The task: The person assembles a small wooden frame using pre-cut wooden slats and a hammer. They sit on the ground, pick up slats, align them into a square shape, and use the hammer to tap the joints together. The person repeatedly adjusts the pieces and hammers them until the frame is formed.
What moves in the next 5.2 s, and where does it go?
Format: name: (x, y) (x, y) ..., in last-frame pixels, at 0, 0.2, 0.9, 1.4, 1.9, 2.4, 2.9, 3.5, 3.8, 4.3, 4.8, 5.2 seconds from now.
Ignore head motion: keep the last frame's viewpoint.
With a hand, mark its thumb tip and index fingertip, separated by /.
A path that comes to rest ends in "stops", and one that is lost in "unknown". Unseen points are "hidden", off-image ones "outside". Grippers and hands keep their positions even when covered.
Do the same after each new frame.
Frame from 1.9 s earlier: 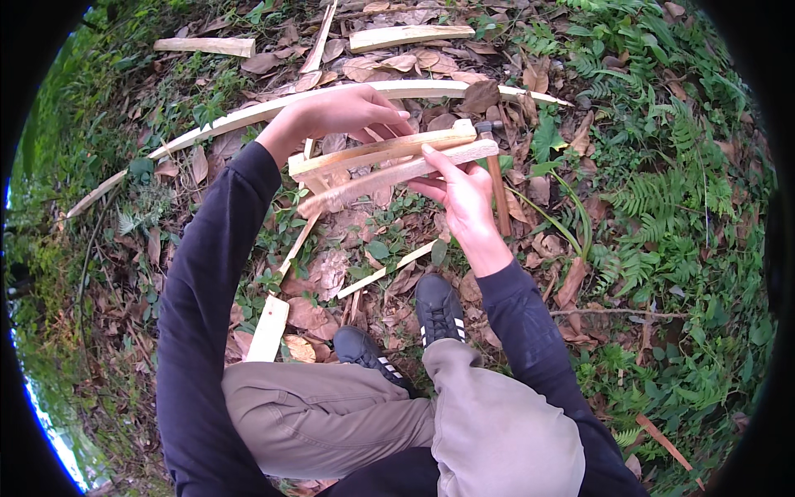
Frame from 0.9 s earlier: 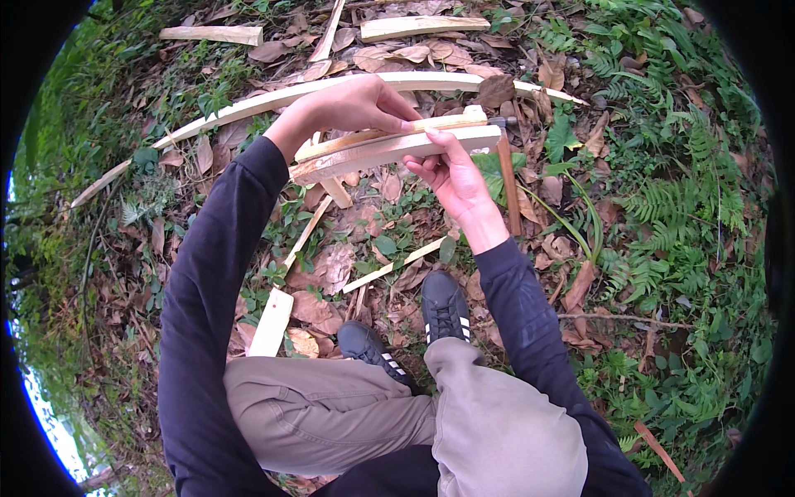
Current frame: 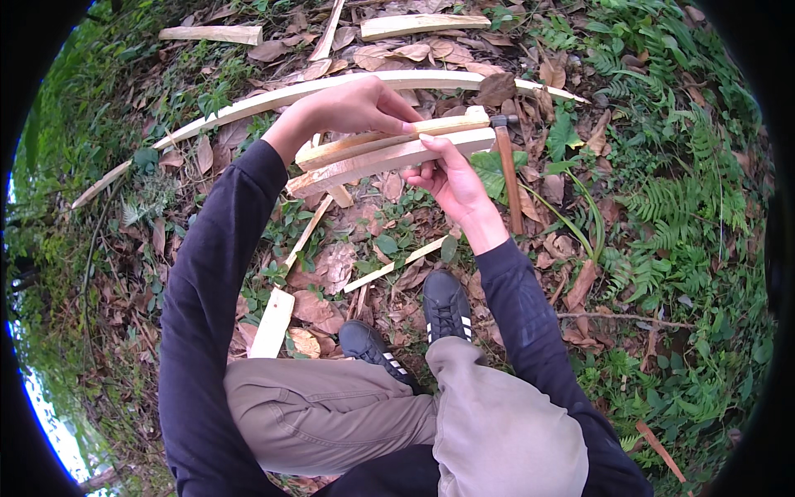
U-shaped wooden frame: (388, 134) (387, 134) (402, 129) (414, 132) (404, 131) (404, 132) (404, 130) (413, 141) (422, 132) (425, 130) (422, 127) (387, 102)
short pale wooden slat: (390, 158) (395, 172) (402, 185) (420, 182) (414, 171) (413, 172) (488, 227) (476, 228) (476, 232) (479, 234) (476, 233) (490, 232)
left hand: (409, 132)/(420, 118) (410, 131)/(419, 117) (409, 124)/(419, 115) (431, 189)/(419, 167) (429, 185)/(416, 163) (432, 193)/(411, 163) (449, 123)/(426, 108) (465, 151)/(442, 154) (471, 149)/(442, 156) (478, 160)/(456, 161) (477, 146)/(454, 155) (440, 120)/(409, 95)
right hand: (430, 138)/(415, 141) (434, 148)/(420, 155) (429, 165)/(420, 176) (442, 168)/(433, 169) (463, 181)/(465, 182) (456, 146)/(436, 144) (489, 167)/(474, 184) (477, 172)/(465, 189) (478, 175)/(467, 190) (475, 181)/(466, 194) (474, 181)/(463, 193) (487, 178)/(475, 191)

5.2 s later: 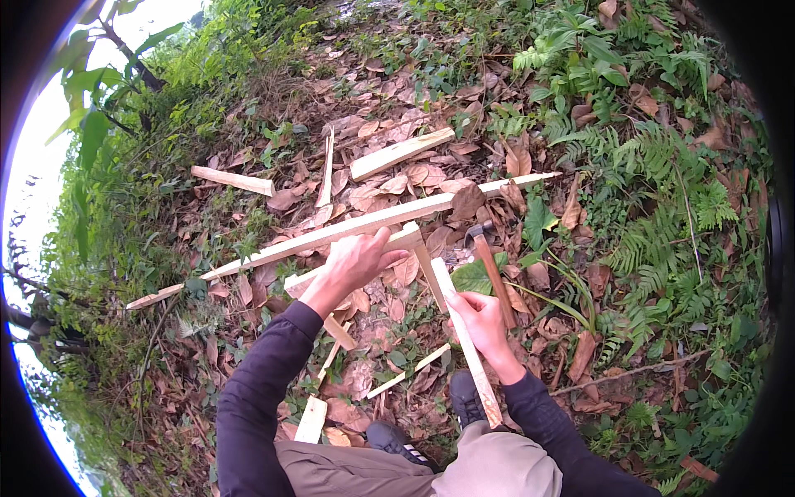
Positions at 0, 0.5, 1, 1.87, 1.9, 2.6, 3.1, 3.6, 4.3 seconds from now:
U-shaped wooden frame: (355, 258) (385, 280) stops
short pale wooden slat: (465, 338) (469, 342) (406, 340) (406, 275) (405, 274) (388, 334) (382, 319) (407, 262) (404, 268)
left hand: (406, 257)/(381, 240) (406, 305)/(408, 272) (415, 345)/(415, 318) (420, 282)/(422, 277) (418, 281)/(420, 275) (382, 334)/(381, 328) (386, 316)/(379, 305) (418, 274)/(414, 272) (428, 271)/(422, 270)
right hand: (452, 296)/(449, 306) (456, 300)/(454, 310) (427, 297)/(414, 317) (455, 324)/(451, 314) (455, 323)/(452, 313) (455, 310)/(455, 315) (451, 305)/(450, 301) stops

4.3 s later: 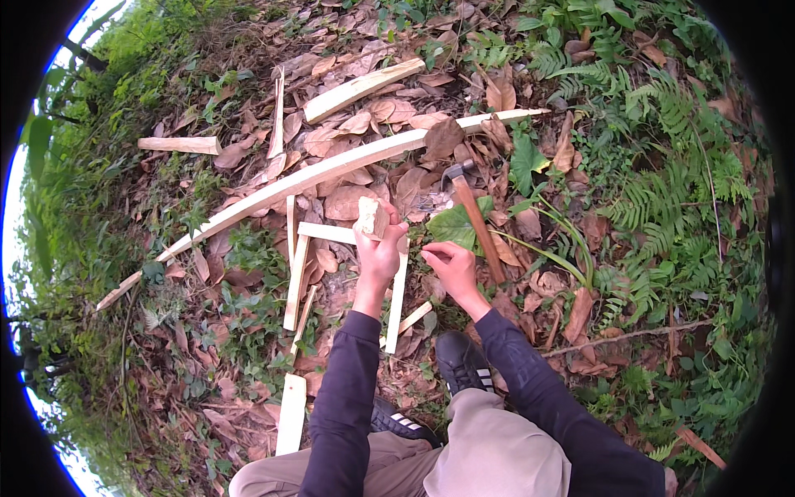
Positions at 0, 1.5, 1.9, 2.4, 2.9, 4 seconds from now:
short pale wooden slat: (374, 221) (385, 231) (405, 223) (405, 210) (417, 222) (323, 325)
left hand: (404, 224)/(396, 223) (411, 230)/(404, 230) (423, 229)/(414, 217) (424, 210)/(414, 203) (441, 202)/(429, 199) (310, 311)/(316, 306)
right hand: (427, 253)/(428, 248) (415, 245)/(419, 242) (438, 249)/(440, 246) (475, 139)/(476, 131) (261, 293)/(258, 281) (352, 349)/(361, 327)

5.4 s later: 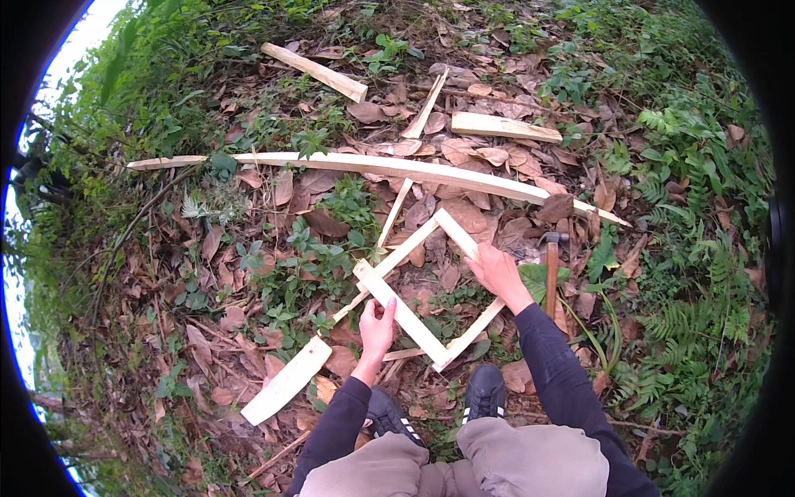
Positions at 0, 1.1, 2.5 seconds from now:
U-shaped wooden frame: (472, 250) (506, 261) (508, 260)
short pale wooden slat: (401, 314) (416, 284) (414, 279)
left hand: (392, 298)/(391, 303) (411, 262)/(408, 264) (429, 304)/(402, 273)
right hand: (469, 260)/(482, 255) (496, 266)/(510, 268) (501, 265)/(513, 267)

